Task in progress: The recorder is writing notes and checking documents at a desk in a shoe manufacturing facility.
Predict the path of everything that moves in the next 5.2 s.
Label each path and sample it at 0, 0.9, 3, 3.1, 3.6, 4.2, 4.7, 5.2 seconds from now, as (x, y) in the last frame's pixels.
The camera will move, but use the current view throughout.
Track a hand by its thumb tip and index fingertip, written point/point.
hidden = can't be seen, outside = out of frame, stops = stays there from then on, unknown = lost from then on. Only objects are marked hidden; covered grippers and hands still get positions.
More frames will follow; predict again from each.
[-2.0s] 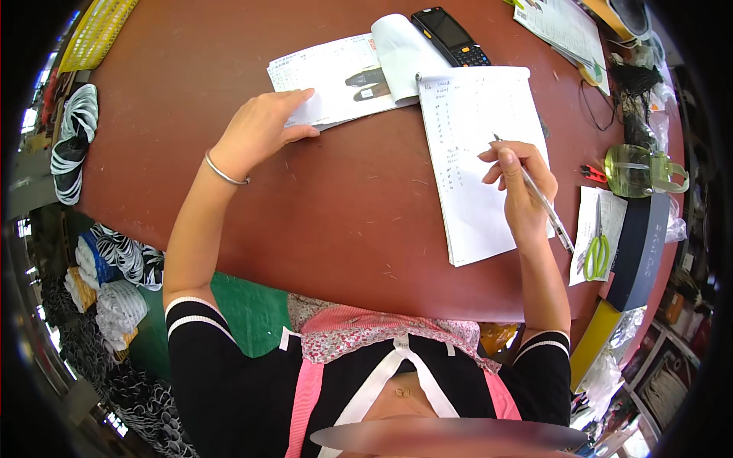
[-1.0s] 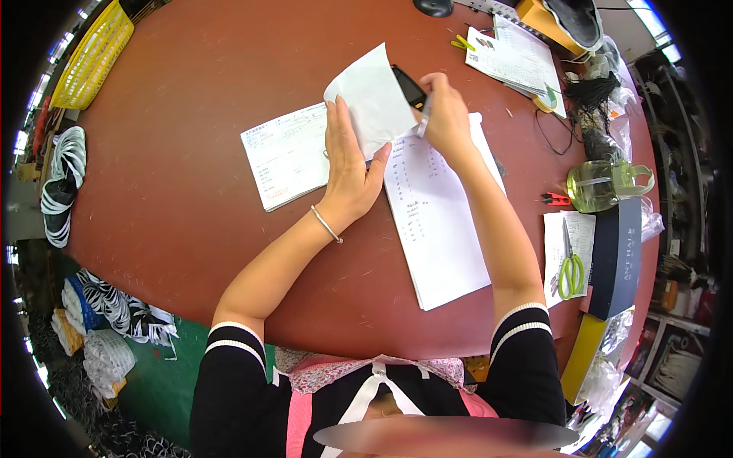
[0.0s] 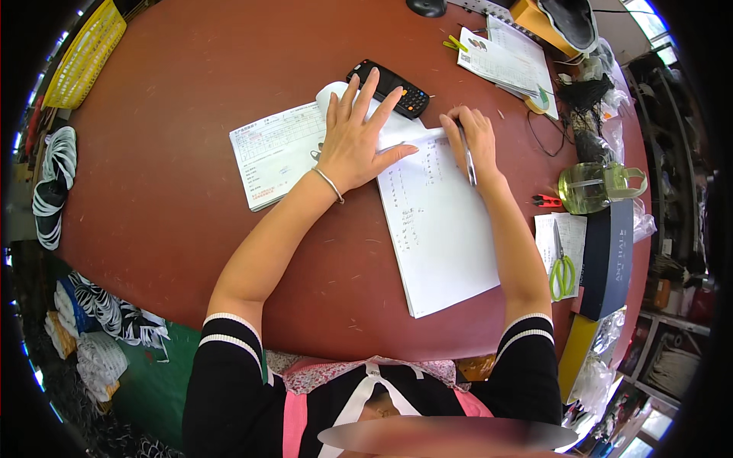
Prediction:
clear ballpoint pen: (466, 153) (456, 129) (488, 200) (488, 199) (487, 199) (493, 196) (496, 202) (490, 201)
left hand: (412, 149)/(399, 88) (373, 186)/(382, 163) (425, 261)/(422, 229) (426, 261)/(421, 229) (425, 261)/(421, 229) (435, 265)/(434, 233) (437, 267)/(441, 228) (426, 262)/(431, 224)
right hand: (446, 116)/(453, 117) (443, 97)/(449, 108) (446, 182)/(463, 196) (445, 181)/(463, 196) (447, 182)/(464, 198) (458, 173)/(474, 190) (454, 181)/(472, 196) (447, 180)/(465, 197)

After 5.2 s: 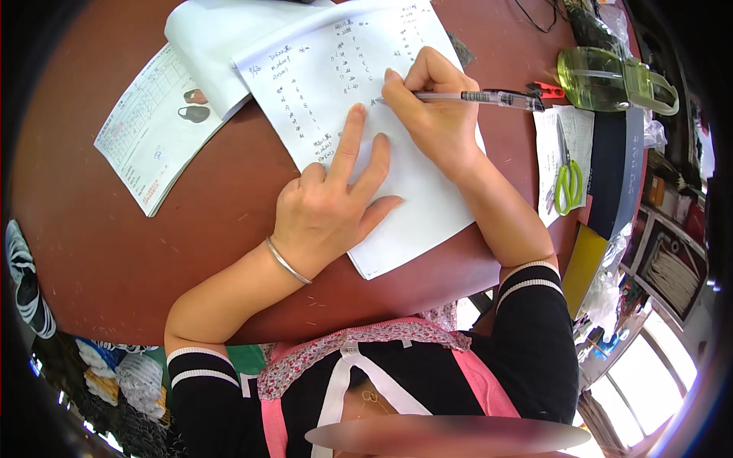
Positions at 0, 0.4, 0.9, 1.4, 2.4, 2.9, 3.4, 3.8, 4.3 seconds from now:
right hand: (389, 76)/(423, 96) (390, 77)/(422, 97) (394, 75)/(426, 95) (394, 72)/(424, 93) (398, 74)/(429, 95) (402, 76)/(432, 95) (398, 86)/(429, 107) stops

